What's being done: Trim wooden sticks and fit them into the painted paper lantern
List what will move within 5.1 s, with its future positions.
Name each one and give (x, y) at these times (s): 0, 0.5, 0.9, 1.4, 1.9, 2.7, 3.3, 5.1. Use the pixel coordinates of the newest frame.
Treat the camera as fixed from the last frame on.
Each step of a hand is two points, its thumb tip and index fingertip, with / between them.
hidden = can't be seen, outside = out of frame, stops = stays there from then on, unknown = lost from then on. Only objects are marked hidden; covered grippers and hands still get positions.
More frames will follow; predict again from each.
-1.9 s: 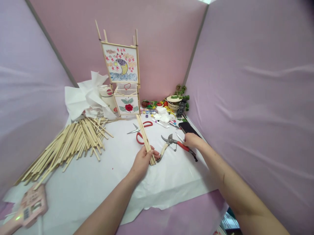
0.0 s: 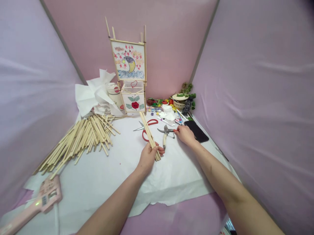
bundle of wooden sticks: (150, 136) (153, 136) (156, 135) (118, 149) (126, 155) (124, 151) (125, 148) (121, 149)
pruning shears with red and cream handles: (170, 132) (169, 122) stops
single wooden stick: hidden hidden hidden hidden (102, 149) (115, 146) (122, 147) (122, 147)
left hand: (158, 145)/(157, 145) (161, 146)/(160, 146) (164, 148)/(163, 148) (132, 162)/(135, 159) (125, 168)/(132, 165) (128, 165)/(133, 160) (128, 164)/(133, 159) (125, 164)/(130, 160)
right hand: (175, 131)/(177, 132) (171, 122)/(172, 120) (156, 141)/(153, 142) (130, 143)/(126, 140) (99, 157)/(105, 147) (117, 150)/(121, 151) (114, 140)/(117, 141) unknown

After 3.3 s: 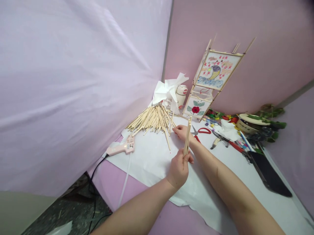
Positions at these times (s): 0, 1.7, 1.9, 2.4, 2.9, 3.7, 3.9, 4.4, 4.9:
bundle of wooden sticks: (187, 140) (184, 140) (184, 139) (183, 139) (214, 145) (217, 149) (218, 150) (216, 149) (228, 155)
pair of wooden sticks: hidden hidden (161, 115) (204, 138) (228, 149) (224, 149) hidden hidden hidden
left hand: (187, 155)/(191, 153) (184, 153)/(188, 152) (185, 153)/(188, 152) (190, 151)/(190, 150) (219, 160)/(217, 156) (222, 165)/(224, 159) (223, 166)/(224, 160) (222, 165)/(223, 161) (227, 167)/(222, 166)

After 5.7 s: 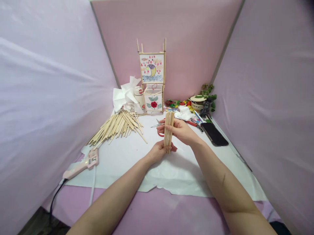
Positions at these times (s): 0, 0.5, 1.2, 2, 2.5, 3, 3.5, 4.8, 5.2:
bundle of wooden sticks: (168, 133) (168, 132) (167, 132) (175, 126) (170, 145) (174, 145) (180, 125) (156, 138) (156, 138)
left hand: (172, 147)/(173, 146) (172, 146)/(174, 145) (172, 144)/(174, 144) (168, 142)/(172, 141) (166, 147)/(169, 146) (163, 139)/(164, 141) (162, 136)/(165, 139) unknown
right hand: (165, 125)/(161, 123) (164, 127)/(161, 127) (164, 127)/(160, 124) (170, 122)/(166, 122) (165, 158)/(158, 160) (169, 156)/(161, 155) (177, 118)/(175, 114) (152, 146)/(153, 148) (154, 145)/(154, 147)

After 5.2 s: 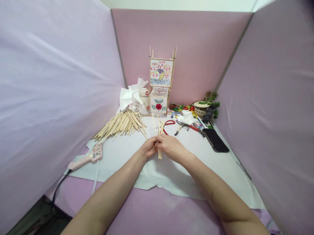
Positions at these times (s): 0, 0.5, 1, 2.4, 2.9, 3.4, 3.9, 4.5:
bundle of wooden sticks: (160, 138) (157, 137) (155, 132) (166, 133) (168, 135) (170, 140) stops
left hand: (162, 139)/(163, 138) (160, 136)/(162, 136) (161, 134)/(161, 135) (169, 140)/(171, 138) (171, 142)/(172, 142) (174, 144)/(176, 143) (173, 144)/(175, 144) (172, 143)/(172, 142)
right hand: (158, 144)/(158, 146) (163, 142)/(162, 145) (173, 127)/(172, 130) (170, 128)/(167, 128) (170, 128)/(170, 133) (172, 127)/(174, 133) (172, 128)/(173, 134) (172, 127)/(172, 130)

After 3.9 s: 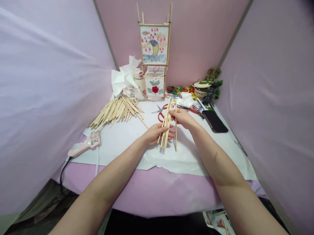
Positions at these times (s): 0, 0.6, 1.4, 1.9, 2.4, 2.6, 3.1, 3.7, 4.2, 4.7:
bundle of wooden sticks: (167, 123) (165, 122) (163, 123) (157, 121) (153, 119) (153, 116) (167, 115) (167, 118) (166, 118) (165, 119)
left hand: (170, 128)/(172, 127) (168, 126)/(169, 125) (167, 126)/(168, 125) (160, 121)/(162, 120) (157, 119)/(159, 118) (159, 119)/(160, 118) (170, 125)/(171, 126) (171, 130)/(173, 131) stops
right hand: (168, 111)/(170, 117) (169, 110)/(169, 114) (176, 103)/(174, 110) (168, 110)/(166, 111) (159, 124)/(153, 122) (162, 117)/(157, 113) (164, 111)/(157, 107) (161, 116)/(158, 116) (160, 115)/(156, 114) (169, 108)/(169, 110)

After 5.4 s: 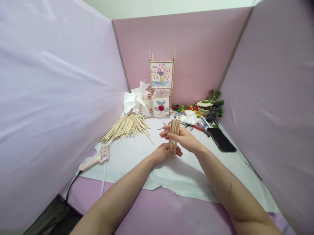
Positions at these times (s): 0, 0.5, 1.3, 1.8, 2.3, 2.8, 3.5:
single wooden stick: hidden hidden hidden hidden (134, 124) (139, 131) (164, 132)
left hand: (177, 149)/(180, 152) (170, 151)/(173, 147) unknown

